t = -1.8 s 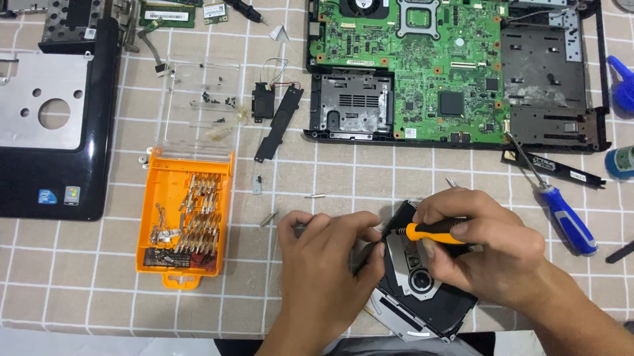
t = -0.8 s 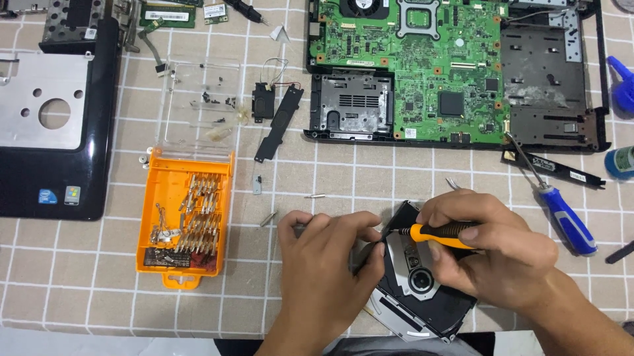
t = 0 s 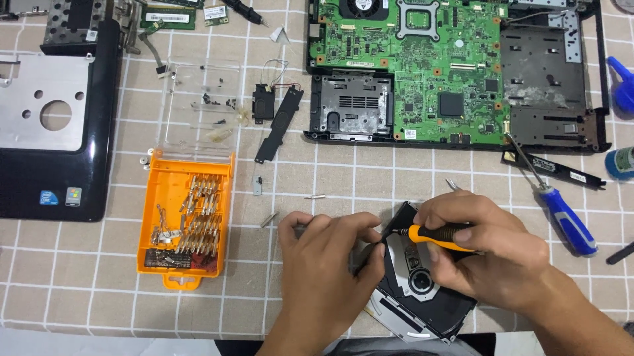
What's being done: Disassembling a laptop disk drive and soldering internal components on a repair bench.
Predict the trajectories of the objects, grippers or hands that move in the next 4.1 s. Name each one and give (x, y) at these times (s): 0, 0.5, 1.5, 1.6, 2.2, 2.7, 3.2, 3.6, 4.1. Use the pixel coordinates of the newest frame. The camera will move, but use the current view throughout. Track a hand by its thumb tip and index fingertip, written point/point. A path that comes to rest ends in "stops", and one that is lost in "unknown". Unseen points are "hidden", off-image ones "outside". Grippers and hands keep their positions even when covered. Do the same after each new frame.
orange and black precision screwdriver: (438, 236) (439, 236) (437, 238) (437, 238) (438, 237) (438, 240) (436, 241) (437, 236) (424, 255)
right hand: (432, 253)/(468, 241) (434, 253)/(472, 241) (430, 253)/(465, 241) (432, 253)/(469, 241) (432, 251)/(464, 242) (433, 255)/(469, 243) (434, 259)/(426, 229) (429, 253)/(462, 237) (417, 272)/(400, 244)

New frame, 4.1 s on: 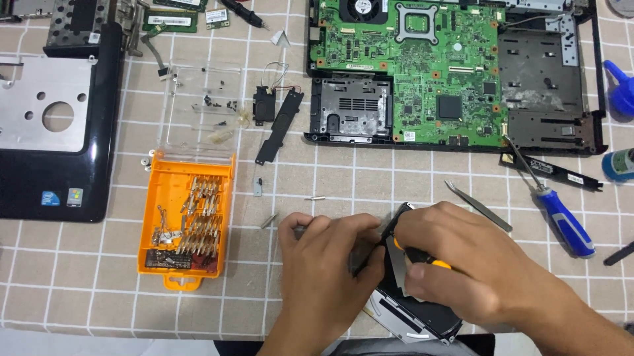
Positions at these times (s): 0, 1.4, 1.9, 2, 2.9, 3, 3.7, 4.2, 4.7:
orange and black precision screwdriver: (424, 256) (446, 238) (442, 239) (441, 239) (447, 236) (447, 237) (442, 238) (452, 220) (453, 223)
right hand: (417, 273)/(400, 245) (437, 253)/(453, 231) (432, 254)/(472, 243) (433, 253)/(472, 245) (442, 251)/(486, 238) (442, 250)/(485, 239) (435, 252)/(474, 240) (452, 231)/(498, 209) (452, 235)/(500, 210)

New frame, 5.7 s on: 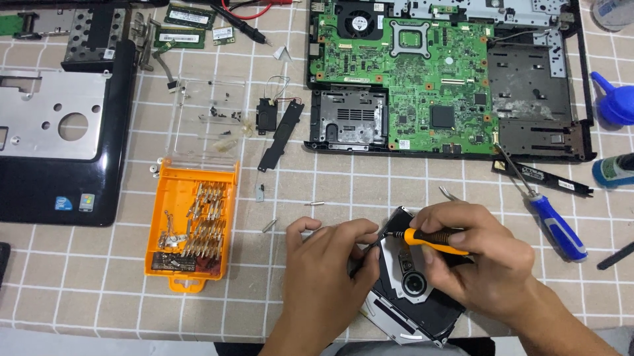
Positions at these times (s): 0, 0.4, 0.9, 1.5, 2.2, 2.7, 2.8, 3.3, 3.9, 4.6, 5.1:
black and silver optical disc drive: (410, 278) (412, 278) (414, 278) (427, 281) (485, 203) (502, 76) (483, 106) (448, 131) (439, 137) (502, 112) (496, 115)
orange and black precision screwdriver: (434, 240) (437, 233) (471, 204) (481, 211) (494, 236) stops
left hand: (372, 250)/(374, 229) (373, 250)/(373, 230) (373, 248)/(375, 230) (382, 244)/(383, 243) (407, 192)/(408, 172) (326, 134)/(386, 70) (335, 119)/(399, 60) (354, 126)/(406, 81) (329, 134)/(406, 74) (344, 132)/(421, 94) (341, 159)/(354, 137)
right hand: (428, 254)/(460, 243) (426, 242)/(455, 222) (470, 215)/(519, 184) (479, 230)/(489, 219) (569, 203)/(571, 176) (573, 134)/(562, 150) (582, 137)/(554, 148) (505, 152)/(506, 164) (526, 149)/(518, 161) (553, 116)/(567, 125) (589, 113)/(602, 91)

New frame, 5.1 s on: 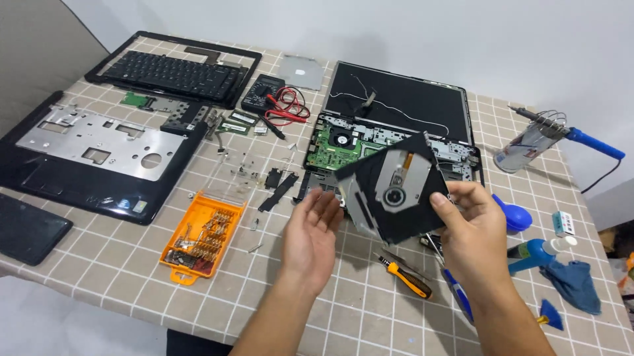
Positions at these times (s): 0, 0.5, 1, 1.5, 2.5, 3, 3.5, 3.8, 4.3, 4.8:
black and silver optical disc drive: (393, 190) (382, 218) (363, 231) (357, 262) (330, 289) stops
orange and black precision screwdriver: (406, 277) (406, 277) (406, 277) (406, 277) (406, 277) (406, 277) (413, 269) (408, 273) (388, 266) (390, 266)
blue-handled screwdriver: hidden hidden hidden hidden (445, 275) (446, 263) (415, 241) stops
left hand: (307, 198)/(319, 191) (345, 197)/(356, 184) (328, 209)/(342, 197) (319, 229)/(337, 216) (344, 246)/(341, 243) (352, 254)/(353, 252) (352, 250)/(351, 250) (352, 251)/(349, 253) (352, 251)/(350, 251) (352, 254)/(355, 250)
right hand: (434, 194)/(441, 185) (425, 217)/(428, 209) (408, 229)/(408, 218) (398, 244)/(406, 207) (441, 286)/(450, 268) (450, 276)/(450, 257) (414, 282)/(422, 268) (405, 280)/(416, 270) (385, 277)/(395, 266) (387, 277)/(398, 266)

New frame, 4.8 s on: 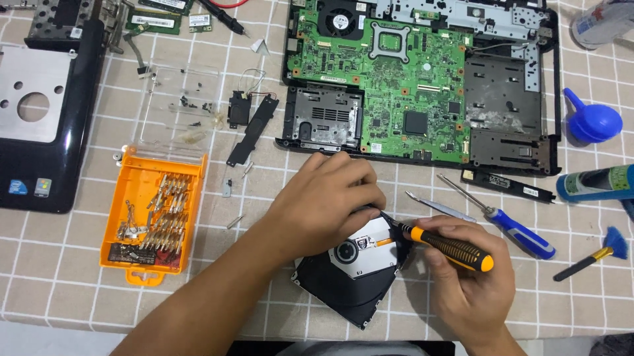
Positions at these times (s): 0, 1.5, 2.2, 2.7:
black and silver optical disc drive: (354, 263) (356, 261) (351, 266) (366, 226)
orange and black precision screwdriver: (444, 245) (462, 239) (461, 257) (460, 272)
left hand: (375, 212)/(379, 207) (368, 223)/(375, 207) (378, 225)/(378, 209) (223, 102)/(334, 89)
right hand: (433, 251)/(449, 234) (440, 236)/(452, 225) (393, 233)/(398, 218) (419, 215)/(415, 206)

